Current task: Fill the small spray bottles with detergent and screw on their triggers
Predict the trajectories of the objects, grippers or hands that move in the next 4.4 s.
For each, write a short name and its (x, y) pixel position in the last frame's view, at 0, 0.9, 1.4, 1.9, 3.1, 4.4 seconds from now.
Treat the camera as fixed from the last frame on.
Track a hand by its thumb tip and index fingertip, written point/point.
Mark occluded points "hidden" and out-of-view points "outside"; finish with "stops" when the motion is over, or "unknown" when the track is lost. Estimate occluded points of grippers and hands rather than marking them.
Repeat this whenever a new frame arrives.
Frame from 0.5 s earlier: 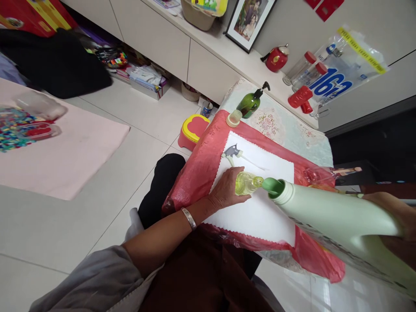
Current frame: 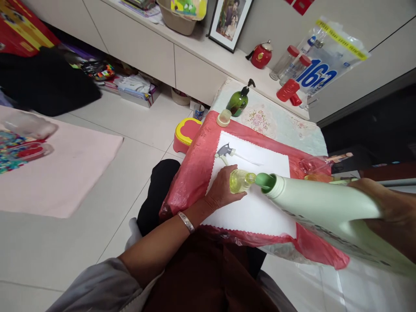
large pale green detergent jug: hidden (332, 200) (307, 163) (288, 140) (294, 145) (294, 145)
small yellow spray bottle: (240, 181) (234, 180) stops
grey spray trigger with tube: (226, 152) (226, 152) (226, 152) (226, 152) (226, 152) (276, 175)
left hand: (244, 193)/(236, 167) (238, 190)/(233, 167) (236, 188)/(234, 167) (236, 188)/(231, 166) (240, 190)/(232, 166) (240, 190)/(234, 167)

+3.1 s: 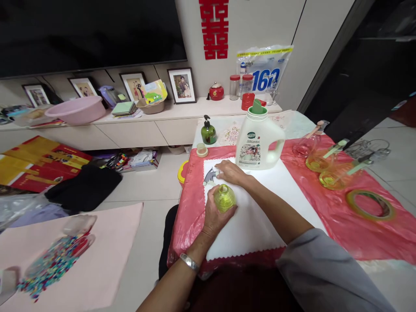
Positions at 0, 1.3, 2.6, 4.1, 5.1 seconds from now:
grey spray trigger with tube: (211, 176) (231, 180) (228, 190) (218, 189) (220, 185)
left hand: (235, 205)/(218, 186) (235, 206)/(219, 186) (222, 199)/(216, 183) (219, 194)/(215, 186) (219, 193)/(215, 188)
right hand: (217, 176)/(216, 170) (227, 185)/(222, 174) (226, 194)/(219, 185) (226, 195)/(222, 189) (221, 198)/(222, 186)

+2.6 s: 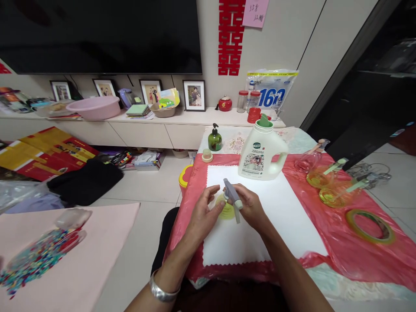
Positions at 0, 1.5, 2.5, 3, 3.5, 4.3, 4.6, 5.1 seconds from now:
small yellow spray bottle: (226, 208) (228, 208) (229, 207) (229, 207) (229, 207) (235, 210) (298, 212) (353, 225)
grey spray trigger with tube: (232, 194) (223, 192) (226, 189) (226, 190) (226, 190) (243, 191) (349, 198) (405, 212)
left hand: (225, 203)/(220, 187) (222, 198)/(219, 191) (223, 197)/(218, 192) (219, 196)/(217, 192) (222, 197)/(217, 192) (226, 200)/(222, 190) (247, 248)/(252, 230) (232, 249)/(250, 252)
right hand: (229, 198)/(224, 189) (230, 198)/(226, 193) (225, 201)/(227, 190) (227, 201)/(225, 190) (225, 200)/(223, 191) (237, 200)/(237, 196) (319, 207)/(319, 201) (377, 218)/(381, 216)

